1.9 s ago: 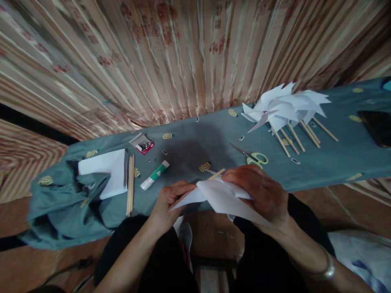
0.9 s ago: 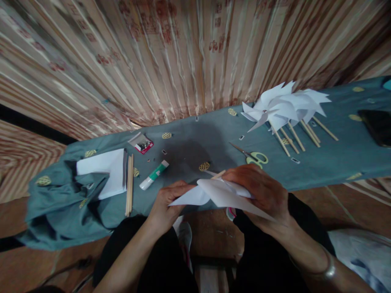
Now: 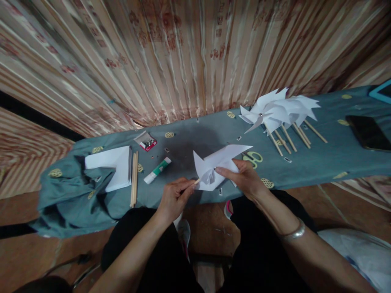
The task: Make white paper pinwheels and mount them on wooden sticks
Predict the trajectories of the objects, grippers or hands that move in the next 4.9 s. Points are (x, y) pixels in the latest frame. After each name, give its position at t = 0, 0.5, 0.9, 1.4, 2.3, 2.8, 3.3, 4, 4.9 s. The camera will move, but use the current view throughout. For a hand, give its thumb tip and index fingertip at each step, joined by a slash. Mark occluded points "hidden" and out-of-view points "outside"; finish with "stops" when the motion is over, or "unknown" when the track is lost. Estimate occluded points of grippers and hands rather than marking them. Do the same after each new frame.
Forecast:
white paper pinwheel on a wooden stick: (214, 168) (202, 176) (201, 184) stops
left hand: (196, 184)/(201, 191) (200, 201)/(201, 204) (206, 208)/(207, 206) (208, 206)/(210, 208) (205, 205)/(211, 208) (205, 207)/(209, 208) (205, 207)/(209, 208) (206, 203)/(211, 209) (206, 202)/(211, 210)
right hand: (215, 170)/(214, 168) (203, 177)/(204, 173) (205, 183)/(208, 179) stops

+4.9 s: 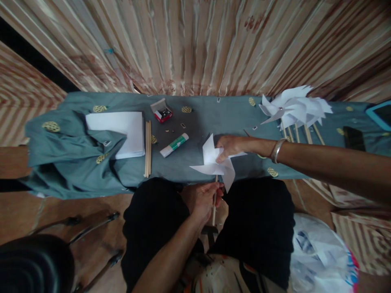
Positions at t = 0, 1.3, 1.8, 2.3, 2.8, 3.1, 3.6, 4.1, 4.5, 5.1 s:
white paper pinwheel on a wooden stick: (216, 163) (226, 139) (235, 95) (238, 101) (237, 101) (236, 99) (237, 100) (238, 102) (241, 105) (235, 99)
left hand: (224, 180)/(224, 187) (230, 179)/(223, 179) (237, 139)/(229, 140) (234, 141)/(228, 141) (235, 142)/(227, 140) (233, 143)/(226, 140) (234, 142)/(227, 140) (234, 144)/(229, 141) (236, 146)/(230, 144) (233, 142)/(228, 140)
right hand: (218, 163)/(220, 158) (253, 101)/(245, 111) (256, 120)/(253, 119) (245, 122)/(246, 121) (245, 124)/(245, 124) (247, 124)/(245, 125) (238, 128)/(237, 127) (272, 112)/(270, 116) (264, 113)/(266, 112) (254, 118)/(254, 119)

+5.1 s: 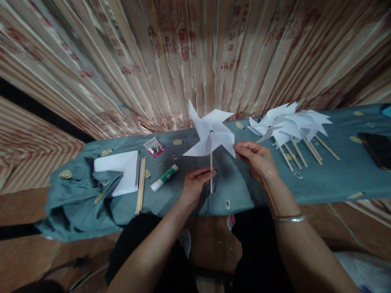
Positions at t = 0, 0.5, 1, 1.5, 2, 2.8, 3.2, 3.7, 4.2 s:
right hand: (232, 147)/(235, 147) (223, 153)/(224, 155) (214, 159)/(216, 159) (246, 138)/(249, 138) (240, 140)/(242, 139) (231, 146)/(235, 150) (225, 149)/(229, 156) (217, 154)/(219, 160) (213, 159)/(218, 165)

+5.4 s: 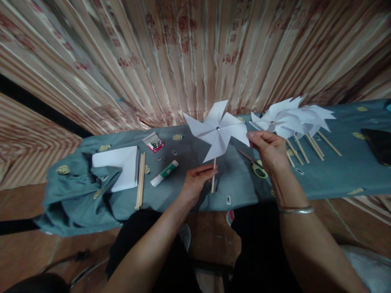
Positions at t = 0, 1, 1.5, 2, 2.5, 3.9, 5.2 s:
white paper pinwheel on a wooden stick: (218, 129) (211, 125) (208, 124) (210, 124) (214, 126) (213, 125) (211, 124)
right hand: (246, 135)/(249, 138) (230, 145)/(233, 150) (221, 150)/(226, 160) (210, 157)/(215, 162) (244, 132)/(241, 138) (233, 141)/(237, 145) (219, 151)/(222, 158)

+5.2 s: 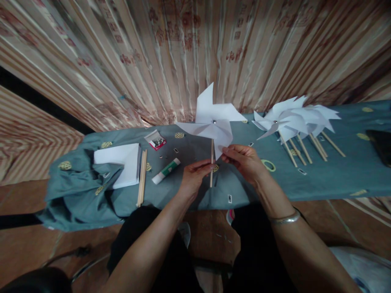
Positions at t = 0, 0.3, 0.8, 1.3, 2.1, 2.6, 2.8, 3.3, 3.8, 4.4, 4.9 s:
white paper pinwheel on a wooden stick: (214, 122) (215, 122) (219, 125) (225, 128) (216, 123) (212, 121) (212, 122) (211, 121) (212, 122) (214, 122) (216, 124)
right hand: (222, 149)/(224, 156) (217, 152)/(219, 158) (258, 128)/(257, 133) (253, 130)/(256, 131) (241, 138)/(244, 139) (233, 144)/(236, 146) (232, 145)/(234, 148) (226, 150)/(229, 152) (220, 152)/(223, 155) (213, 157)/(217, 160) (207, 163)/(211, 164)

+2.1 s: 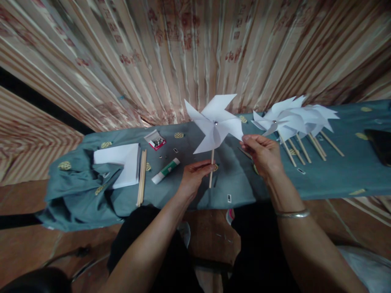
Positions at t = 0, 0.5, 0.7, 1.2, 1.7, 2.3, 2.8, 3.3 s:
white paper pinwheel on a wooden stick: (216, 123) (211, 121) (211, 122) (210, 121) (211, 122) (214, 122) (216, 124) (227, 117)
left hand: (217, 166)/(215, 162) (216, 164)/(213, 161) (216, 164)/(213, 160) (216, 163)/(213, 160) (215, 164)/(212, 161) (216, 165)/(213, 162) (217, 166)/(216, 165) (223, 173)/(219, 166)
right hand: (241, 138)/(244, 139) (232, 144)/(235, 146) (231, 145)/(234, 147) (225, 149)/(228, 152) (219, 152)/(222, 154) (212, 156)/(217, 159) (207, 162)/(210, 164) (222, 152)/(229, 160)

